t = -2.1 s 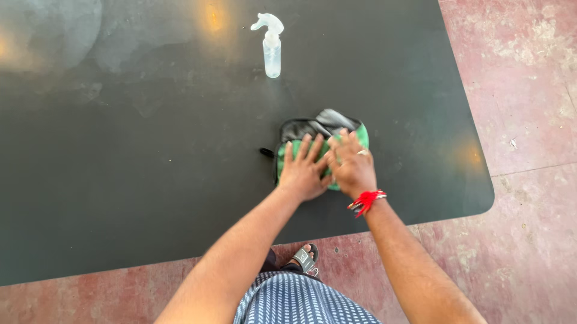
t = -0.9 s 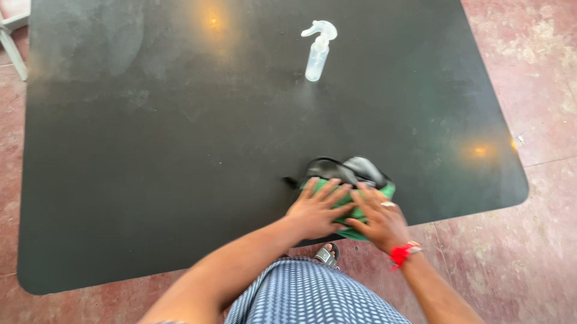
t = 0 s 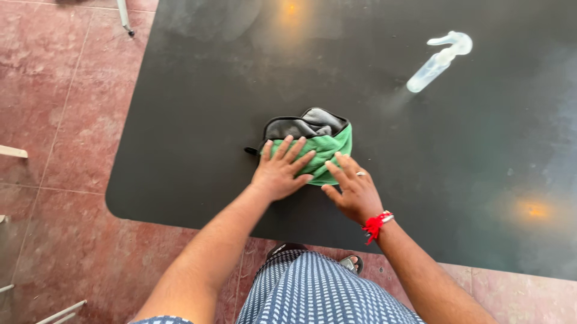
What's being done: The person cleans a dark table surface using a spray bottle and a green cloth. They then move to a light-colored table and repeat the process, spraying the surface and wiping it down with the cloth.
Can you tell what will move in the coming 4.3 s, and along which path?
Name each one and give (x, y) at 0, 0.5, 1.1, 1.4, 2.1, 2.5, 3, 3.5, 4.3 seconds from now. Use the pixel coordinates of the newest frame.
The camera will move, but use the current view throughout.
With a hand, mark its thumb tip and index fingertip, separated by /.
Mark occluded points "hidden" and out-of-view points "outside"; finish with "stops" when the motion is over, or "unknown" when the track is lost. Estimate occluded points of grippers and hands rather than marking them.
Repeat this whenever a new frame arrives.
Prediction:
green and gray cloth: (309, 147) (372, 185) (332, 180) (341, 180) (277, 198) (239, 202) (257, 214) (194, 224) (222, 218)
left hand: (309, 179)/(311, 151) (365, 213)/(370, 198) (324, 209)/(332, 184) (334, 206)/(345, 180) (267, 220)/(276, 193) (240, 228)/(241, 198) (251, 241)/(257, 214) (190, 250)/(195, 221) (212, 238)/(225, 214)
right hand: (325, 188)/(329, 163) (367, 187)/(368, 169) (329, 205)/(332, 174) (350, 203)/(350, 175) (279, 218)/(277, 192) (248, 227)/(243, 198) (268, 242)/(263, 214) (204, 252)/(200, 226) (225, 243)/(230, 222)

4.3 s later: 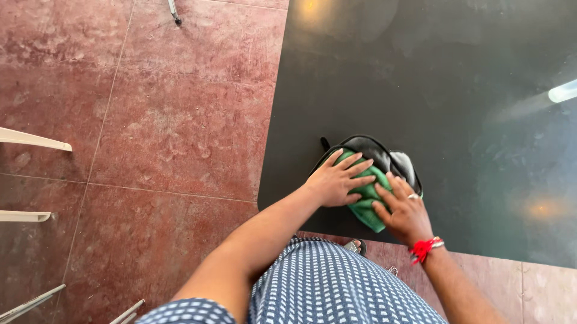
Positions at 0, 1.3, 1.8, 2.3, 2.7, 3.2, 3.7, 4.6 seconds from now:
green and gray cloth: (370, 180) (364, 161) (341, 147) (412, 129) (349, 120) (388, 113) (451, 181) (427, 131)
left hand: (359, 199)/(372, 177) (343, 188)/(352, 164) (322, 170)/(329, 146) (315, 109)/(321, 64) (306, 105)/(316, 57) (305, 103)/(319, 51) (307, 105)/(322, 52) (297, 108)/(318, 60)
right hand: (375, 204)/(377, 185) (360, 195)/(360, 173) (343, 170)/(341, 149) (400, 145)/(414, 134) (349, 146)/(356, 129) (372, 130)/(384, 114) (435, 184)/(457, 183) (410, 140)/(427, 131)

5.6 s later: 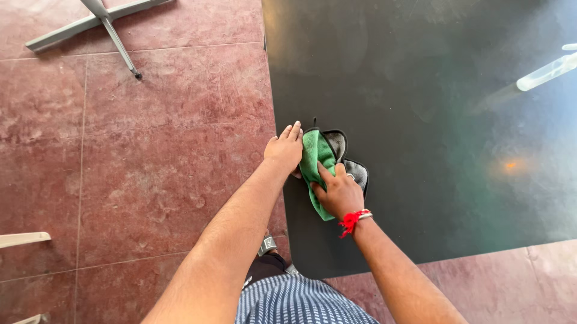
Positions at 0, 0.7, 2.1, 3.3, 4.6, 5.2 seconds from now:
green and gray cloth: (330, 171) (382, 175) (428, 197) (485, 206) (322, 270) (182, 297)
clear plastic spray bottle: (554, 70) (554, 70) outside outside (384, 245) (237, 232)
left hand: (293, 168)/(298, 131) (338, 204)/(322, 166) (414, 205)/(401, 180) (467, 212)/(468, 209) (294, 297)/(303, 284) outside/(149, 319)
right hand: (313, 185)/(318, 163) (367, 181)/(377, 165) (560, 143)/outside (508, 215)/(507, 209) (369, 268)/(372, 236) (220, 266)/(226, 225)

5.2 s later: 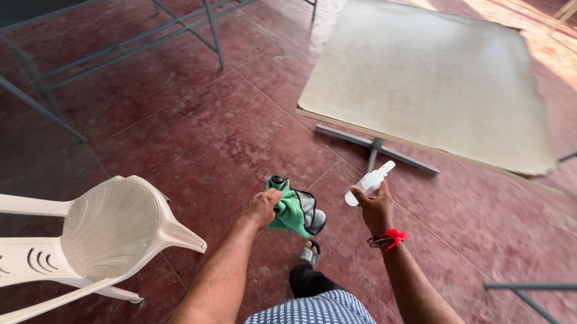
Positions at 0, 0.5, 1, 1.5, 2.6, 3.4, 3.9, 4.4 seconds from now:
green and gray cloth: (294, 209) (273, 160) (269, 149) (304, 132) (325, 144) (342, 157) stops
clear plastic spray bottle: (370, 184) (334, 150) (338, 141) (357, 156) (368, 160) (388, 173) (396, 169) (398, 185)
left hand: (269, 205)/(278, 199) (247, 162)/(257, 158) (250, 151)/(256, 146) (286, 132)/(292, 129) (314, 145)/(323, 140) (322, 161)/(331, 157) (315, 162)/(324, 158) (316, 166)/(324, 162)
right hand: (353, 186)/(366, 178) (323, 157)/(332, 148) (329, 146)/(336, 137) (360, 143)/(359, 151) (377, 141)/(369, 151) (387, 156)/(382, 164) (406, 150)/(388, 160) (388, 167)/(394, 175)

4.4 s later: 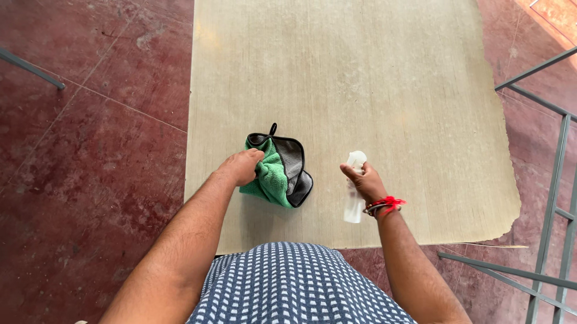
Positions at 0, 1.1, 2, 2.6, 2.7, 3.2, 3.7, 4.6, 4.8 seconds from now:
green and gray cloth: (277, 171) (276, 164) (278, 165) (293, 167) (297, 171) (297, 171) (301, 174) (375, 182) (371, 181)
clear plastic spray bottle: (355, 186) (356, 188) (362, 171) (370, 184) (368, 177) (325, 131) (252, 130) (258, 146) (258, 146)
left hand: (248, 173)/(259, 163) (247, 166)/(261, 157) (251, 169)/(263, 158) (284, 179)/(283, 153) (304, 177)/(290, 146) (329, 161)/(323, 136) (269, 150)/(254, 127) (282, 215)/(266, 171) (285, 225)/(280, 176)
right hand: (343, 166)/(350, 165) (355, 169)/(357, 163) (352, 173)/(369, 174) (365, 169)/(368, 169) (366, 162)/(367, 159) (324, 129)/(324, 120) (291, 204)/(295, 175) (368, 196)/(384, 178) (361, 187)/(374, 166)

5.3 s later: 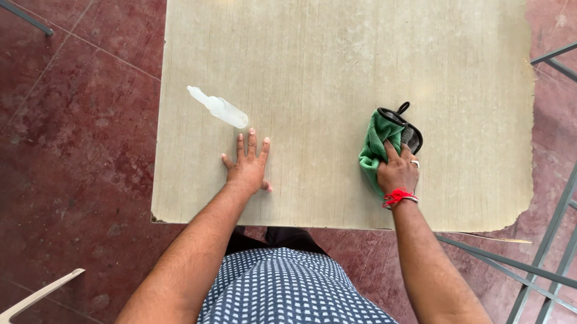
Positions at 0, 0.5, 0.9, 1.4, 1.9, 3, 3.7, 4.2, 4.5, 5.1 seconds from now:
green and gray cloth: (389, 151) (381, 162) (385, 161) (376, 163) (379, 168) (379, 176) (379, 176) (372, 171) (369, 172) (341, 173)
clear plastic spray bottle: (219, 107) (160, 135) (204, 111) (207, 113) (245, 136) (280, 155) (263, 163) (297, 153) (296, 146) (224, 118)
left hand: (269, 193)/(267, 139) (229, 129)/(203, 116) (258, 138)/(270, 130) (248, 147)/(225, 113) (272, 158)/(261, 123) (293, 175)/(293, 157) (294, 178)/(303, 157) (300, 174)/(312, 155) (300, 167)/(307, 149) (271, 151)/(260, 129)
right hand: (384, 162)/(386, 141) (381, 177)/(378, 160) (366, 164)/(384, 157) (362, 172)/(389, 151) (364, 176)/(388, 156) (304, 160)/(299, 162) (351, 165)/(366, 156) (360, 177)/(389, 170) (357, 172)/(386, 163) (340, 176)/(343, 158)

